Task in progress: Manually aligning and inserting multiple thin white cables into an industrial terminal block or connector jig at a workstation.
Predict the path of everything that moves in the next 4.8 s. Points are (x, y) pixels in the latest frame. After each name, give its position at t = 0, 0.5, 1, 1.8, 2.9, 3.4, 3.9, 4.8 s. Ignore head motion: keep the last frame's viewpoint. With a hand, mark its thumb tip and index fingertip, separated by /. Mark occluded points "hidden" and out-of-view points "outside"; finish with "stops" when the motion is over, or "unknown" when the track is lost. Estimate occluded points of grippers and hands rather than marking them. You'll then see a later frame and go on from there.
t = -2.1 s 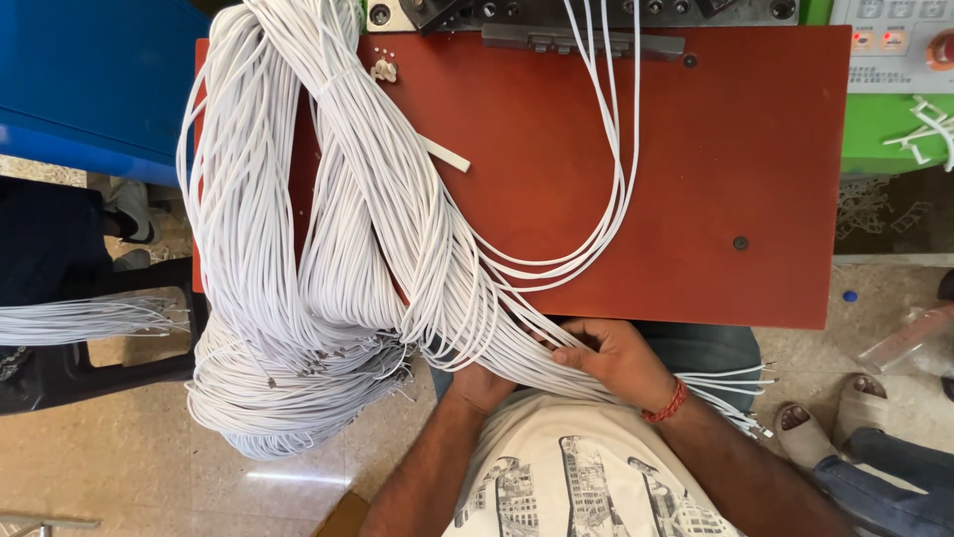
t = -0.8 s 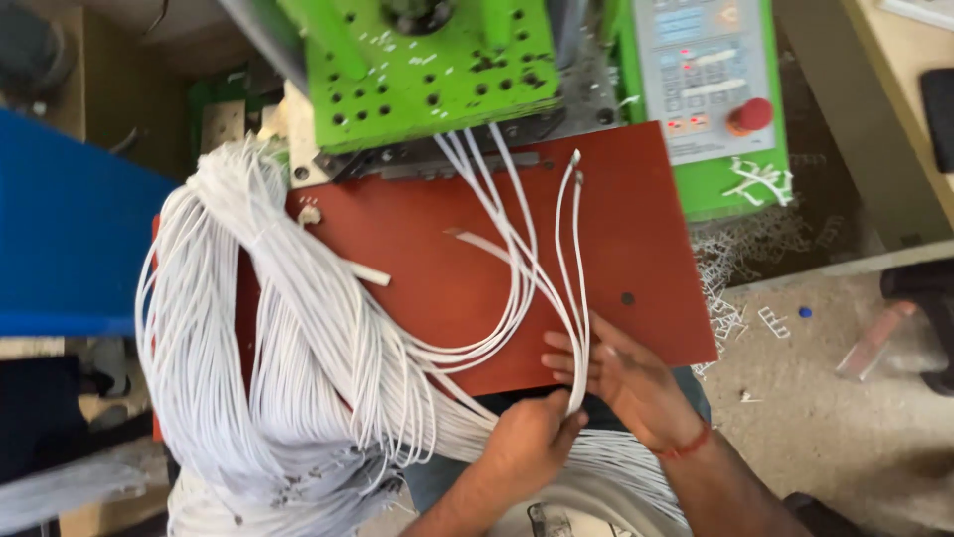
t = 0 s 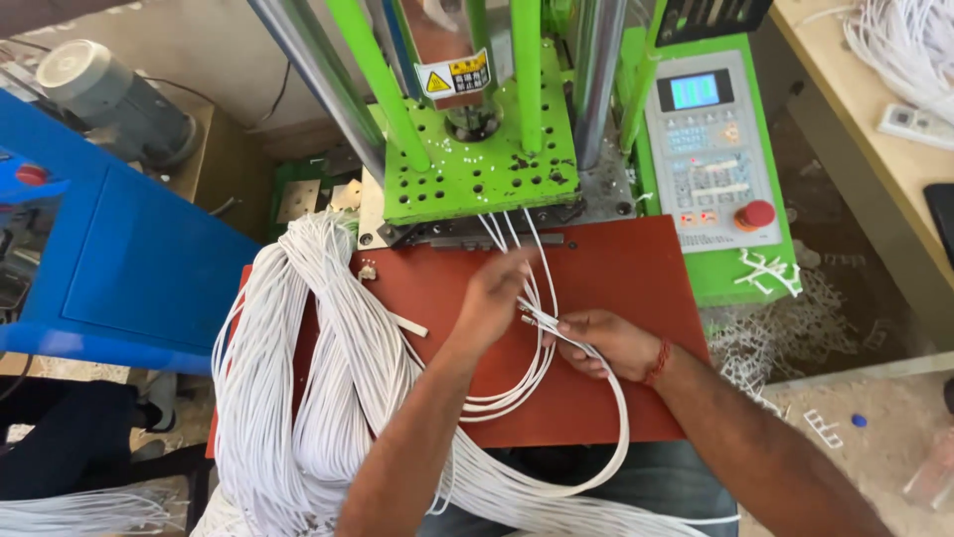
grey metal jig bar: (489, 242) (495, 244) (647, 243) (559, 255) (564, 246) (566, 245) stops
bunch of four white cables: (620, 418) (626, 407) (631, 398) (633, 397) (637, 396) (637, 397) (635, 398) (644, 393)
left hand: (522, 269)/(531, 251) (449, 261)/(460, 236) (583, 276)/(580, 237) (546, 292)/(536, 284) (540, 296)/(534, 285) stops
right hand: (561, 325)/(549, 348) (602, 276)/(595, 283) (617, 261)/(617, 258) (575, 280)/(578, 272) (584, 276)/(591, 270) (584, 275)/(589, 271) (576, 272)/(583, 272) (604, 266)/(611, 262)

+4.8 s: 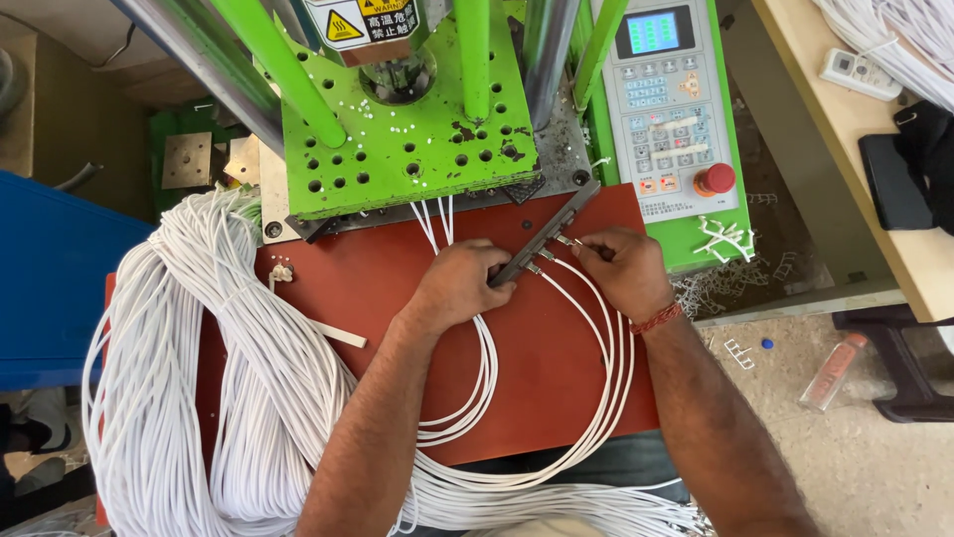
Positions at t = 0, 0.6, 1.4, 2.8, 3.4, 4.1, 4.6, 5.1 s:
grey metal jig bar: (543, 236) (542, 237) (547, 243) (556, 257) stops
bunch of four white cables: (487, 358) (487, 358) (487, 358) (487, 358) (487, 358) (487, 358) (487, 358) (467, 353)
white plastic runner scrap: (724, 239) (724, 239) (724, 239) (682, 231) (673, 225) (744, 190) hidden hidden
left hand: (509, 290)/(504, 273) (509, 291)/(505, 274) (508, 298)/(505, 278) (460, 242)/(455, 222) (459, 241)/(452, 223) (460, 237)/(452, 221) (422, 216)/(411, 204) (407, 220)/(431, 203)
right hand: (577, 248)/(584, 242) (605, 219)/(602, 222) (575, 244)/(583, 231) (672, 231)/(678, 216) (658, 210)/(647, 225) (642, 217)/(675, 183) (635, 218)/(655, 188) (641, 220)/(659, 191)

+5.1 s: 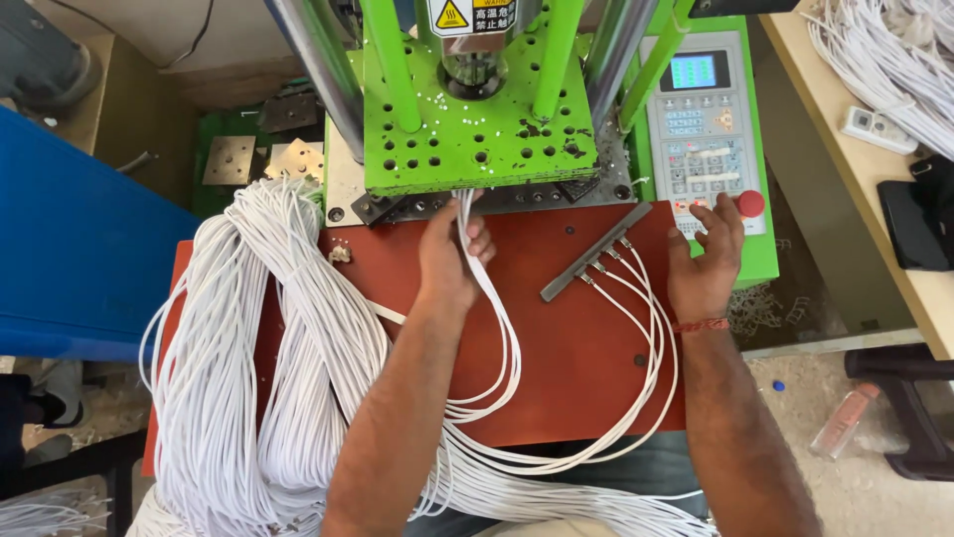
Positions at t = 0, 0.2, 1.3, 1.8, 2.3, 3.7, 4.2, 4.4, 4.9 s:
grey metal jig bar: (595, 252) (595, 252) (595, 252) (595, 252) (595, 252) (595, 252) (575, 273) (530, 268) hidden
grey metal jig bar: hidden hidden hidden hidden hidden (510, 230) (517, 258) stops
bunch of four white cables: (508, 340) (530, 334) (528, 325) (513, 350) (520, 353) hidden hidden hidden hidden
bunch of four white cables: (659, 373) (659, 373) (659, 373) (659, 373) (659, 373) (659, 373) (647, 398) (621, 396) (552, 346)
white plastic runner scrap: hidden hidden hidden (630, 336) (792, 348) hidden hidden hidden hidden
left hand: (455, 215)/(479, 201) (473, 210)/(487, 204) (519, 236)/(516, 225) (518, 222)/(516, 226) (492, 222)/(502, 234) unknown
right hand: (675, 233)/(695, 206) (657, 231)/(668, 209) (472, 161)/(474, 149) (648, 339)/(632, 336) (823, 352)/(831, 310) (572, 205)/(572, 199) (596, 278)/(594, 257) (557, 273)/(563, 258) (500, 166)/(512, 145)

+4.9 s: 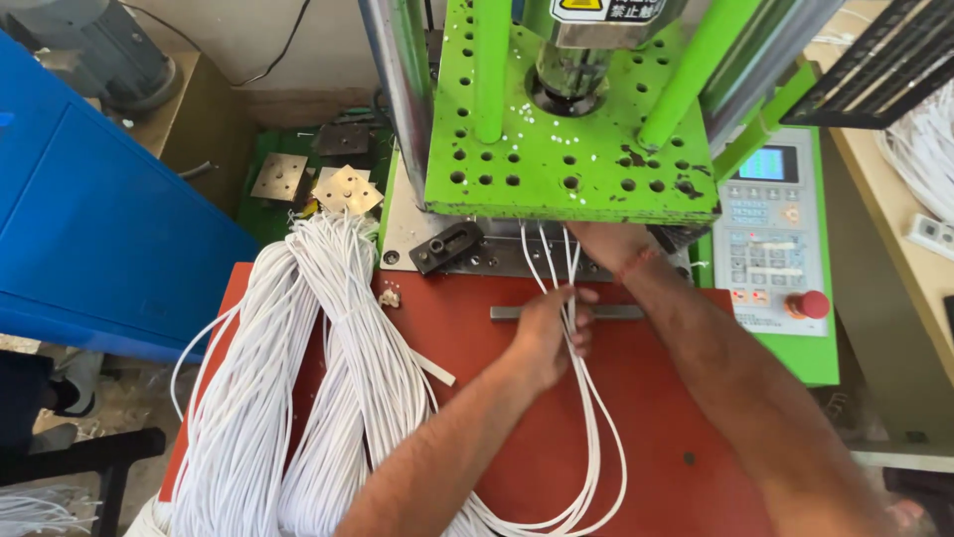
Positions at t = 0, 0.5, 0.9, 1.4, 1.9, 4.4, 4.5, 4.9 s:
bunch of four white cables: (595, 410) (581, 380) (581, 391) (577, 395) (585, 396) (630, 387) stops
left hand: (572, 291)/(588, 300) (555, 244)/(579, 255) (559, 248)/(567, 250) (557, 248)/(559, 246) (542, 242)/(547, 242) unknown
right hand: (553, 216)/(566, 197) (567, 215)/(574, 199) (580, 219)/(583, 201) (584, 209)/(582, 191) (568, 211)/(566, 196) (657, 490)/(678, 463) (653, 488)/(685, 460) (670, 478)/(696, 454)

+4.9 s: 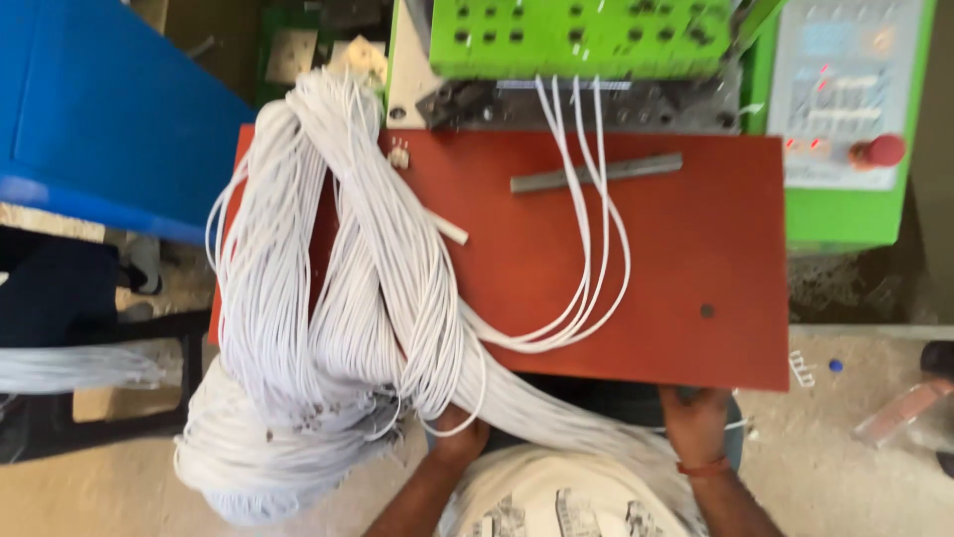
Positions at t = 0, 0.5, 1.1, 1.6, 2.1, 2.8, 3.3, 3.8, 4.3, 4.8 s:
bunch of four white cables: hidden hidden (522, 376) (532, 382) (619, 436) (652, 358) (677, 373) (672, 393) (676, 413) (687, 365)
left hand: (471, 403)/(459, 380) (452, 379)/(509, 363) (452, 380)/(498, 365) (455, 385)/(504, 376) (520, 506)/(523, 490) (618, 405)/(612, 413) (638, 448)/(643, 404) (630, 255)/(650, 244) (686, 326)/(716, 301) (644, 209)/(642, 155)
right hand: (658, 370)/(688, 349) (550, 408)/(543, 404) (541, 393)/(528, 397) (553, 393)/(547, 414) (673, 506)/(676, 493) (869, 488)/(838, 450) (691, 339)/(681, 302) (655, 379)/(637, 394) (652, 358)/(639, 374) (696, 223)/(680, 229)

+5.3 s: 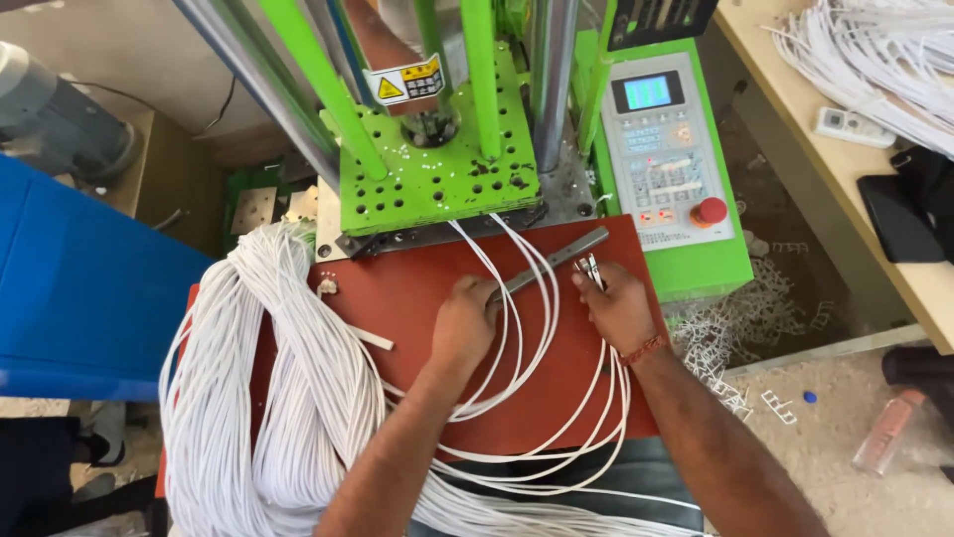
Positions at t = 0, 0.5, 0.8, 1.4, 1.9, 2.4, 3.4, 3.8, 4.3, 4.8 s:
grey metal jig bar: (544, 264) (565, 252) (554, 265) (555, 260) (565, 262) (562, 259) (550, 275) stops
bunch of four white cables: (611, 403) (607, 406) (603, 412) (612, 418) (609, 417) (604, 421) stops
left hand: (494, 299)/(494, 290) (583, 268)/(562, 242) (524, 304)/(508, 286) (545, 299)/(532, 273) (545, 300)/(542, 281) (541, 298)/(537, 278) (527, 317)/(513, 306) (528, 312)/(512, 307) (528, 314)/(513, 312) (528, 312)/(519, 303)
right hand: (576, 277)/(583, 285) (590, 270)/(590, 279) (584, 278)/(588, 286) (569, 302)/(576, 296) (563, 299)/(571, 298) (558, 296)/(575, 300) (546, 303)/(562, 298) (573, 293)/(577, 280) (568, 288)/(572, 281) (586, 277)/(592, 268)

